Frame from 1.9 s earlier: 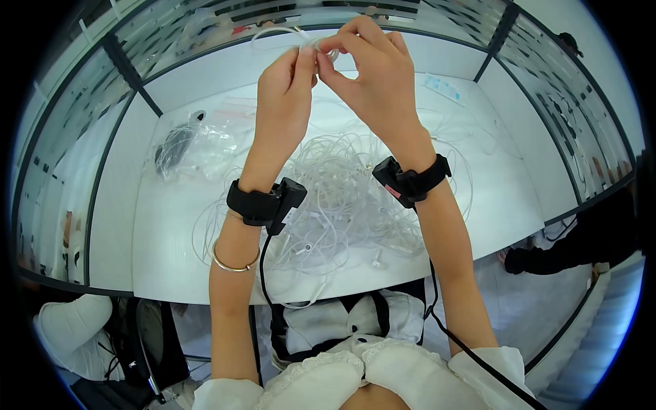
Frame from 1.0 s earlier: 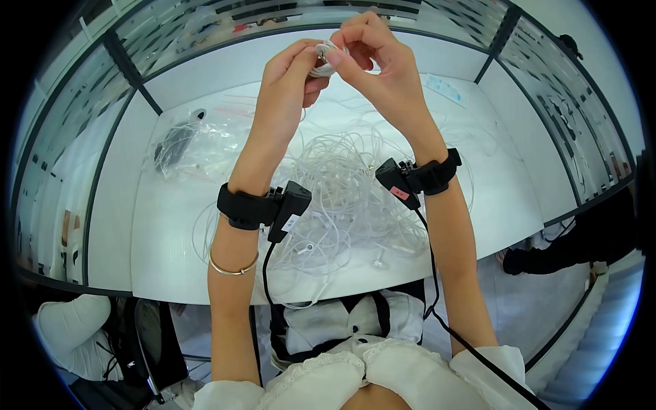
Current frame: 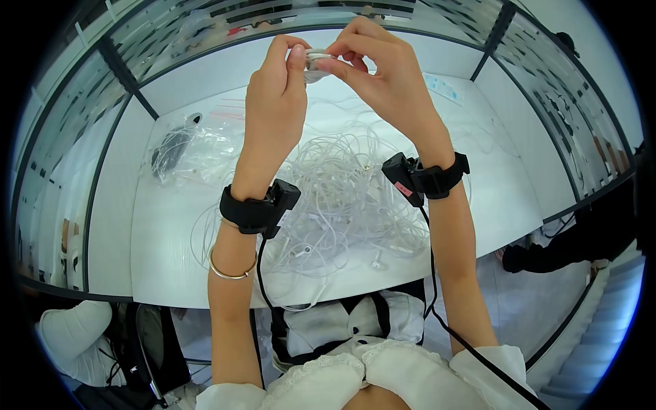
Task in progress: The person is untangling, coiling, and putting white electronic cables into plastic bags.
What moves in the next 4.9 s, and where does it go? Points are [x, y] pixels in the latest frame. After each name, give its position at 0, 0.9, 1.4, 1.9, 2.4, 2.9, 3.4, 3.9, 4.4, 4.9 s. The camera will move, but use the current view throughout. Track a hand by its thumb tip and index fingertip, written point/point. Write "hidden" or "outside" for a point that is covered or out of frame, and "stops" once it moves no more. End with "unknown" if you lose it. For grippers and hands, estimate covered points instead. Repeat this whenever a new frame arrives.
white earphone cable: [316, 64] [303, 61] [316, 53] [323, 55] [317, 56] [325, 60] [346, 59] [359, 61] [359, 96] [340, 72]
left hand: [301, 47]/[304, 52] [283, 53]/[286, 58] [295, 38]/[314, 57] [309, 54]/[324, 59] [296, 50]/[316, 53] [334, 72]/[329, 77] [345, 75]/[349, 85] [343, 79]/[354, 68] [360, 98]/[362, 93] [348, 78]/[346, 61]
right hand: [323, 67]/[335, 58] [309, 55]/[321, 49] [336, 30]/[321, 36] [349, 27]/[322, 34] [345, 28]/[320, 41] [348, 34]/[338, 43] [385, 18]/[370, 23] [395, 20]/[377, 25] [336, 76]/[335, 63] [355, 58]/[352, 54]

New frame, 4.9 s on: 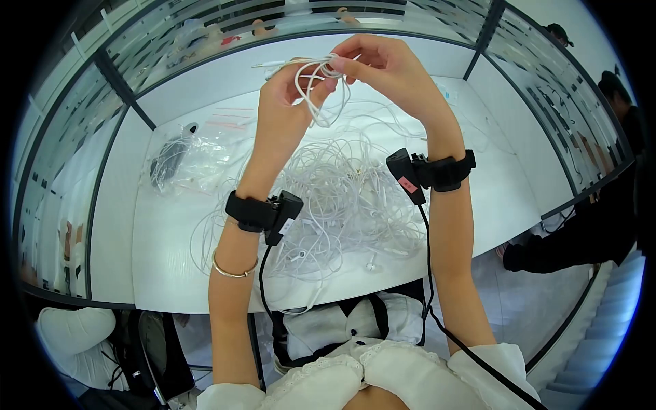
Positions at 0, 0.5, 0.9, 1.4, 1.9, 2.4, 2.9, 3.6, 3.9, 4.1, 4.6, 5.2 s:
white earphone cable: [324, 80] [298, 82] [305, 76] [321, 79] [331, 92] [362, 91] [399, 122] [384, 129] [383, 131] [381, 131] [399, 123] [363, 153]
clear zip bag with red stripe: [211, 147] [211, 147] [211, 147] [211, 147] [211, 147] [211, 147] [215, 146] [210, 140] [198, 117] [201, 95] [303, 140] [328, 203]
left hand: [332, 85]/[330, 68] [322, 97]/[329, 77] [331, 109]/[340, 112] [346, 110]/[347, 110] [352, 113]/[350, 127] [247, 89]/[258, 94] [204, 131]/[202, 126] [185, 128]/[182, 128] [165, 109]/[162, 107] [169, 94]/[170, 96] [243, 114]/[235, 118] [320, 172]/[317, 161]
right hand: [337, 65]/[336, 61] [309, 63]/[299, 64] [314, 67]/[303, 48] [304, 86]/[292, 85] [323, 35]/[314, 75] [344, 36]/[360, 68] [370, 94]/[389, 124] [366, 124]/[378, 146] [365, 125]/[378, 148] [365, 124]/[374, 148] [381, 115]/[378, 139] [339, 169]/[351, 175]

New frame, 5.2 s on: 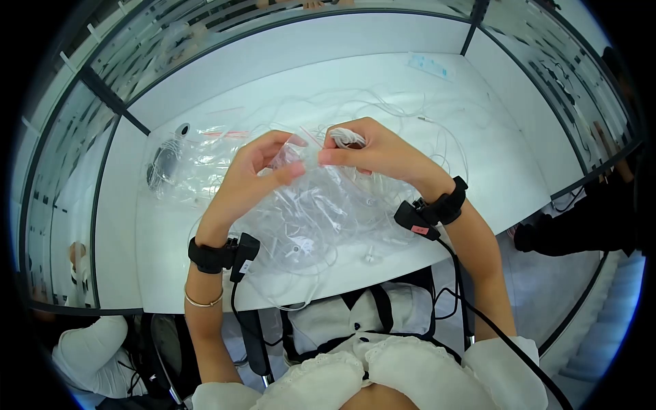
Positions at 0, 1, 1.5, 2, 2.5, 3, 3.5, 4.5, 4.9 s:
white earphone cable: [347, 139] [342, 142] [335, 161] [350, 136] [350, 130] [361, 119] [388, 111] [329, 152] [349, 137]
clear zip bag with red stripe: [305, 200] [301, 197] [297, 209] [299, 182] [313, 175] [302, 173] [304, 178] [311, 188] [307, 190]
left hand: [302, 164]/[299, 152] [286, 145]/[283, 134] [305, 159]/[298, 177] [293, 167]/[275, 160] [335, 184]/[288, 98] [325, 180]/[285, 114] [335, 192]/[303, 123] [326, 189]/[313, 123] [332, 188]/[311, 118]
right hand: [321, 160]/[337, 165] [314, 163]/[336, 169] [309, 182]/[316, 176] [326, 139]/[340, 143] [323, 129]/[332, 135] [333, 114]/[328, 138] [374, 82]/[367, 124] [317, 166]/[351, 175] [334, 136]/[332, 155]

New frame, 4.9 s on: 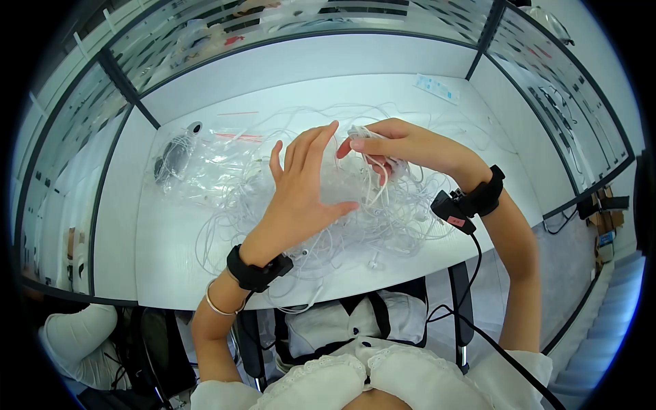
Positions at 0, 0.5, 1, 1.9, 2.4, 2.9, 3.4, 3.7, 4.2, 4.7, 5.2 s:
white earphone cable: [369, 149] [359, 150] [343, 135] [350, 146] [362, 144] [375, 157] [380, 156] [372, 167] [378, 185] [368, 198] [365, 211]
clear zip bag with red stripe: [330, 193] [338, 203] [338, 206] [335, 208] [335, 208] [339, 210] [346, 209] [360, 206] [350, 200] [347, 207] [353, 205]
left hand: [347, 195]/[337, 128] [350, 158]/[349, 140] [328, 141]/[320, 148] [324, 154]/[320, 169] [337, 169]/[332, 163] [340, 179]/[344, 171] [345, 168]/[345, 166] [366, 160]/[366, 153] [378, 167]/[337, 137] [354, 159]/[362, 166] [371, 155]/[363, 156]
right hand: [358, 147]/[351, 164] [364, 172]/[356, 189] [358, 158]/[340, 132] [361, 119]/[357, 138] [379, 102]/[375, 127] [391, 112]/[389, 137] [385, 114]/[383, 141] [363, 134]/[363, 156] [365, 149]/[352, 170] [370, 175]/[356, 191] [367, 192]/[339, 201]

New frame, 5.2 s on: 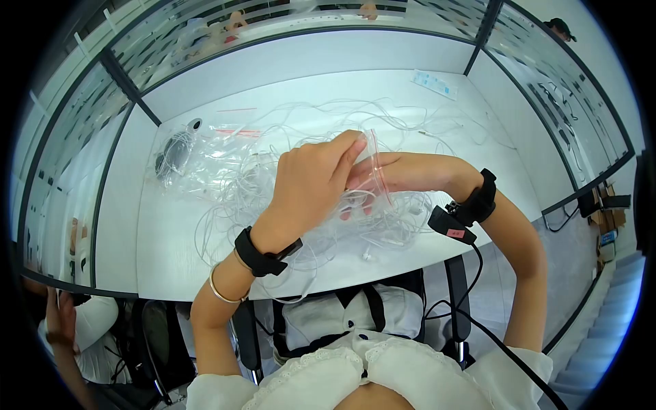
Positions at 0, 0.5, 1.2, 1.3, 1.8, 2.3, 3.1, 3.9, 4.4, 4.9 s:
white earphone cable: [355, 200] [350, 191] [345, 193] [345, 190] [354, 186] [348, 178] [353, 174] [357, 174] [350, 189] [352, 187]
clear zip bag with red stripe: [342, 195] [331, 189] [317, 170] [322, 172] [334, 176] [333, 174] [324, 180] [325, 180] [329, 187] [330, 185]
left hand: [360, 146]/[353, 147] [315, 202]/[313, 169] [299, 201]/[306, 161] [317, 224]/[333, 183] [359, 210]/[361, 158] [334, 172]/[347, 147] [296, 138]/[302, 146] [287, 138]/[299, 143] [304, 147]/[312, 145] [294, 147]/[298, 145]
right hand: [355, 181]/[331, 191] [369, 143]/[333, 169] [342, 160]/[328, 182] [333, 158]/[328, 183] [341, 135]/[324, 136] [367, 108]/[364, 119] [336, 126]/[340, 130] [352, 123]/[351, 131] [336, 146]/[339, 143] [345, 138]/[350, 137]

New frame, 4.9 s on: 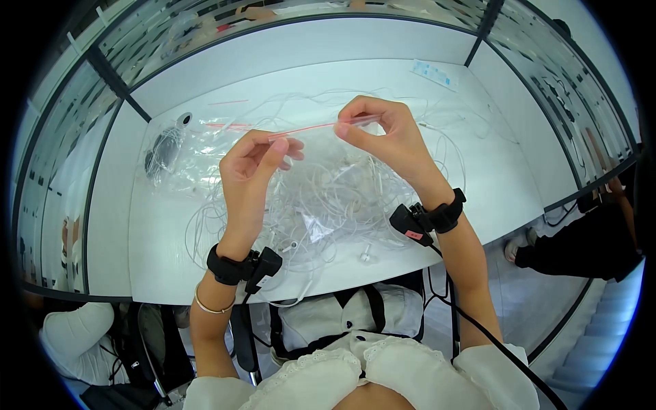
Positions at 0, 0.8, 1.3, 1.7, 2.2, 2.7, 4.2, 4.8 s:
white earphone cable: [346, 187] [342, 200] [348, 196] [351, 189] [355, 174] [357, 176] [358, 177] [350, 193]
left hand: [282, 142]/[287, 141] [309, 152]/[306, 150] [294, 145]/[296, 147] [283, 141]/[294, 142] [261, 132]/[274, 135] [289, 143]/[295, 135] [284, 140]/[297, 139] [291, 141]/[317, 137]
right hand: [339, 132]/[344, 131] [322, 155]/[329, 148] [331, 144]/[339, 137] [333, 137]/[342, 132] [348, 122]/[353, 122] [348, 128]/[353, 126] [347, 127]/[350, 127] [335, 142]/[343, 137]

